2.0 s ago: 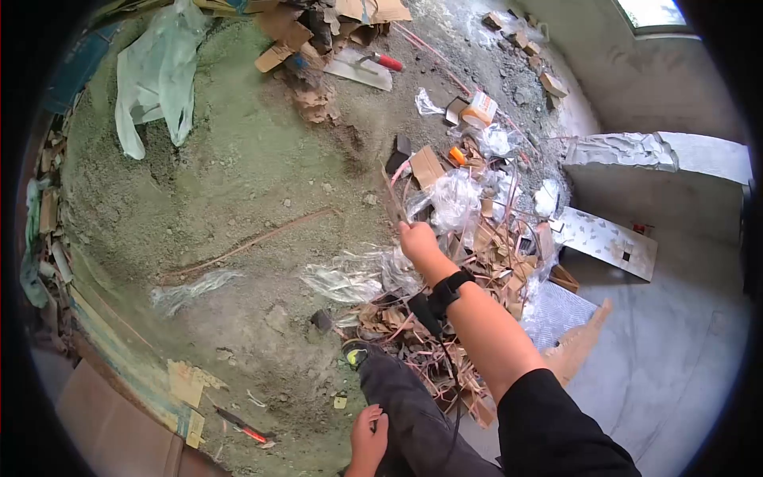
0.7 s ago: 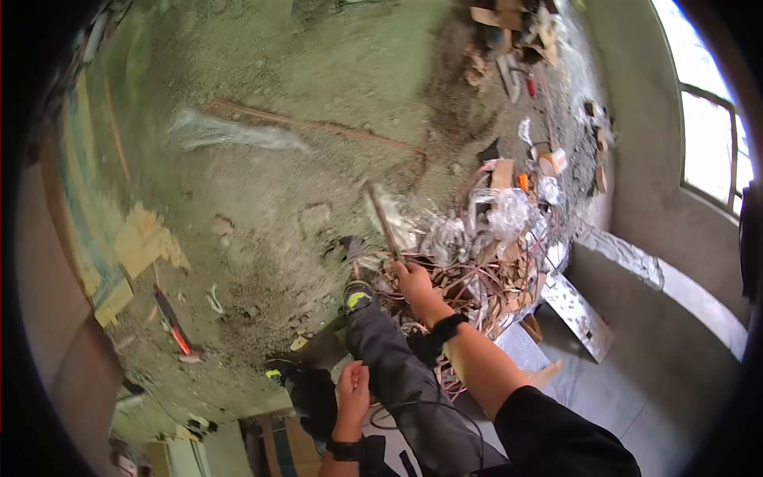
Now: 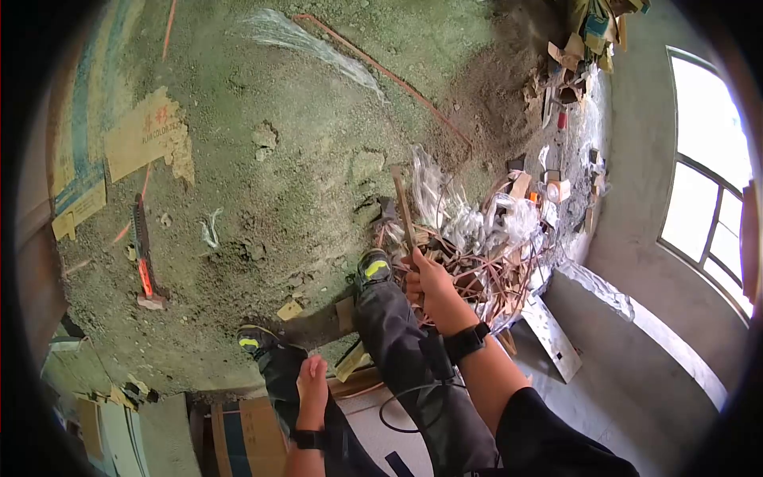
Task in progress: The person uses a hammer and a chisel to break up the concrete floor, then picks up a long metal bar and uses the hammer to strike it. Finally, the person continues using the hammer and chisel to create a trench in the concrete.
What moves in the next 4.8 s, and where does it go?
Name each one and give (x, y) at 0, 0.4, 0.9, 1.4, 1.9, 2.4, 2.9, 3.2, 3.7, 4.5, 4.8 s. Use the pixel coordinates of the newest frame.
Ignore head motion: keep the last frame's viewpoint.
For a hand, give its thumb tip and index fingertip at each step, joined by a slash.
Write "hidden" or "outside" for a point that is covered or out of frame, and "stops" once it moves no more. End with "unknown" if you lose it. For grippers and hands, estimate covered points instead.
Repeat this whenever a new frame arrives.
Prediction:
long steel chisel bar: (405, 218) (392, 210) (232, 328) (149, 377) (172, 387) (170, 379) (167, 337) (147, 308) (156, 296) (188, 296) (185, 248)
sledge hammer with orange and black handle: (144, 262) (144, 262) (144, 262) (144, 262) (157, 269) (180, 248) (253, 141) (301, 126) hidden hidden (296, 140)
left hand: (320, 362)/(320, 360) (345, 344)/(335, 333) (292, 356)/(280, 332) (140, 364)/(147, 366) (166, 379)/(164, 378) (161, 365)/(164, 367) (167, 329)/(171, 334) (152, 314)/(150, 308) (155, 299)/(153, 297) (162, 280)/(171, 284) (191, 223)/(199, 236)
right hand: (417, 249)/(404, 261) (411, 242)/(400, 253) (279, 384)/(279, 379) (132, 260)/(129, 259) (156, 263)/(148, 257) (200, 279)/(196, 252) (246, 172)/(257, 166) (303, 145)/(313, 141) (295, 139)/(305, 134) (289, 157)/(300, 156) (295, 157)/(305, 151)

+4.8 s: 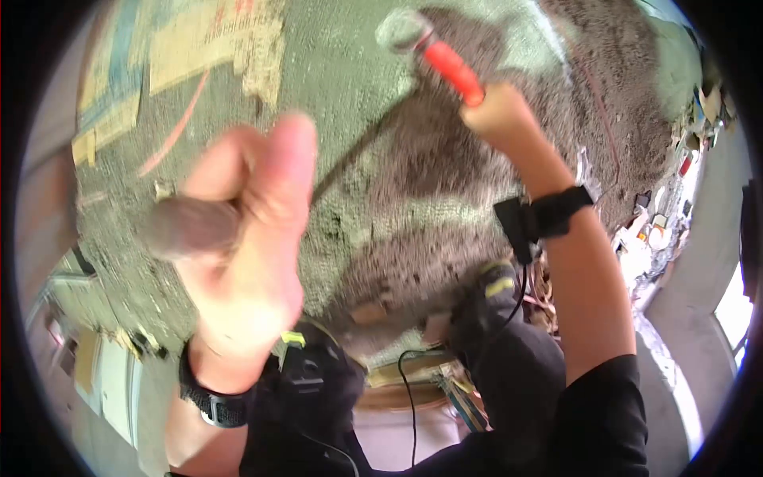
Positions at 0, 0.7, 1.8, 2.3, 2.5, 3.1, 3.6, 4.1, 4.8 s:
long steel chisel bar: (227, 227) (184, 474) (343, 474) (335, 475) (365, 456) (400, 471) (446, 428) (436, 420) (438, 391)
sledge hammer with orange and black handle: (463, 81) (492, 96) hidden hidden hidden hidden hidden outside (579, 461)
right hand: (469, 103)/(478, 101) (494, 134)/(502, 125) unknown

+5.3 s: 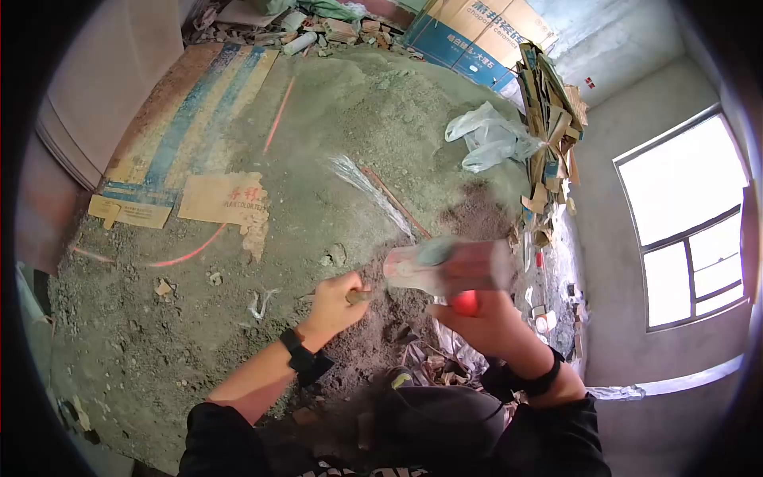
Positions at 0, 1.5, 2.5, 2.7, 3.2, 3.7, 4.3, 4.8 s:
sledge hammer with orange and black handle: (465, 301) (554, 290) (538, 281) (425, 311) (435, 296) (452, 309) (561, 278) (479, 311)
left hand: (371, 289)/(355, 293) (346, 295)/(343, 291) (347, 292)/(343, 287) (347, 295)/(345, 288) (352, 292)/(339, 296) (349, 288)/(340, 288) (348, 285)/(336, 289) (369, 292)/(347, 291)
right hand: (436, 312)/(441, 290) (510, 289)/(516, 285) (498, 279)/(504, 265) (411, 316)/(420, 307) (420, 314)/(429, 304) (436, 314)/(441, 304) (484, 277)/(486, 279) (465, 319)/(473, 318)

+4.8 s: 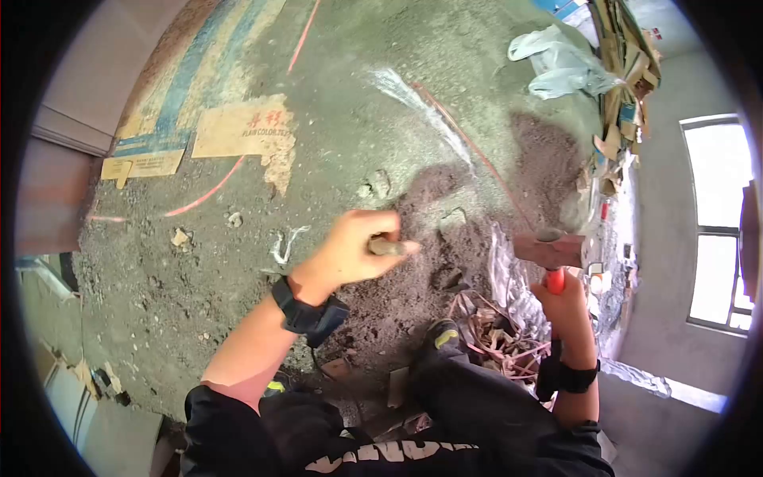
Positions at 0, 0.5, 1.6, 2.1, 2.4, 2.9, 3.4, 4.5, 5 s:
long steel chisel bar: (373, 246) (398, 267) (241, 329) (201, 339) (200, 335) (196, 337) (199, 326) (435, 205) (478, 188)
sledge hammer with orange and black handle: (554, 280) (536, 283) (438, 229) (342, 244) (358, 274) (325, 202) (401, 268) (455, 253) (506, 242)
left hand: (413, 245)/(381, 244) (455, 275)/(426, 281) (216, 349)/(220, 362) (192, 328)/(194, 345) (194, 318)/(196, 342) (197, 316)/(194, 338) (208, 300)/(200, 326) (446, 211)/(424, 217) (494, 197)/(461, 205)
right hand: (535, 289)/(545, 287) (521, 294)/(531, 294) (422, 241)/(431, 232) (344, 297)/(353, 287) (375, 290)/(383, 276) (338, 258)/(352, 229) (434, 279)/(435, 262) (464, 269)/(469, 264) (496, 256)/(498, 259)

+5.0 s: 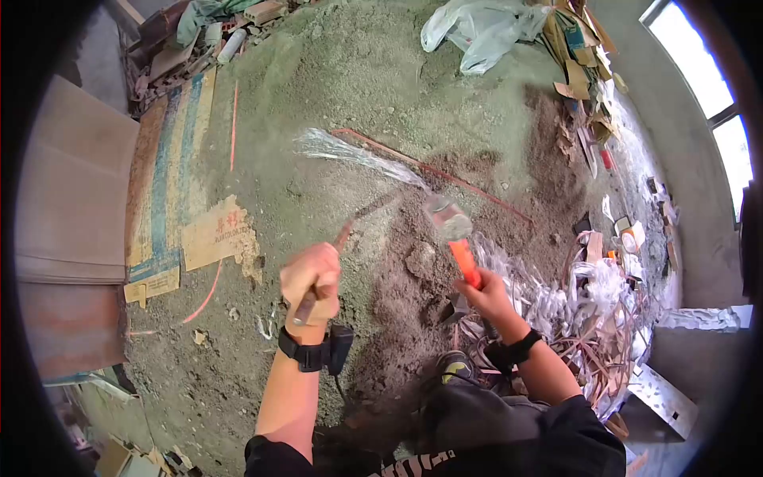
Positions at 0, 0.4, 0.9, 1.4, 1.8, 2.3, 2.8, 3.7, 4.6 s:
long steel chisel bar: (327, 262) (365, 259) (390, 239) (410, 235) (404, 237) (398, 235) (404, 235) stops
sledge hammer with orange and black handle: (467, 265) (504, 258) (539, 326) (527, 311) (526, 316) (548, 315) (599, 331) (609, 370) (522, 315)
left hand: (338, 270)/(325, 282) (398, 249)/(376, 264) (418, 231)/(407, 232) (430, 235)/(425, 233) (427, 239)/(429, 231) (420, 232)/(419, 225) (429, 242)/(429, 230) (437, 245)/(435, 235) (435, 244)/(434, 238)
right hand: (458, 286)/(465, 286) (481, 265)/(484, 259) (495, 321)/(493, 281) (498, 326)/(497, 292) (493, 323)/(510, 321) (510, 323)/(530, 330) (552, 333)/(567, 345) (664, 374)/(592, 359) (533, 284)/(517, 330)

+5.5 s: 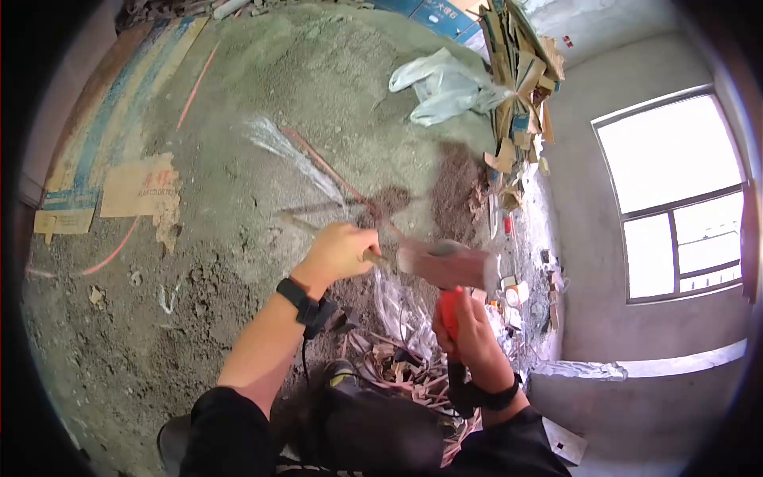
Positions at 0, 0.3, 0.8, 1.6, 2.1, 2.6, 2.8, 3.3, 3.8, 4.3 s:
long steel chisel bar: (346, 244) (347, 238) (347, 228) (345, 232) (349, 233) (336, 225) (335, 223) (336, 222) stops
sledge hammer with orange and black handle: (451, 310) (431, 305) (442, 310) (461, 293) (530, 303) (525, 295) (428, 292) (575, 317) (572, 302) (571, 312)
left hand: (367, 254)/(369, 249) (368, 248)/(372, 240) (366, 236)/(368, 229) (368, 234)/(368, 228) (369, 239)/(364, 233) (338, 215)/(323, 219) (330, 219)/(324, 217) (330, 215)/(324, 216) stops
right hand: (466, 283)/(441, 324) (443, 286)/(426, 317) (454, 285)/(422, 296) (479, 262)/(453, 292) (569, 283)/(514, 297) (563, 274)/(512, 287) (459, 288)/(440, 300) (623, 327)/(581, 313) (619, 302)/(575, 279) (622, 308)/(570, 302)

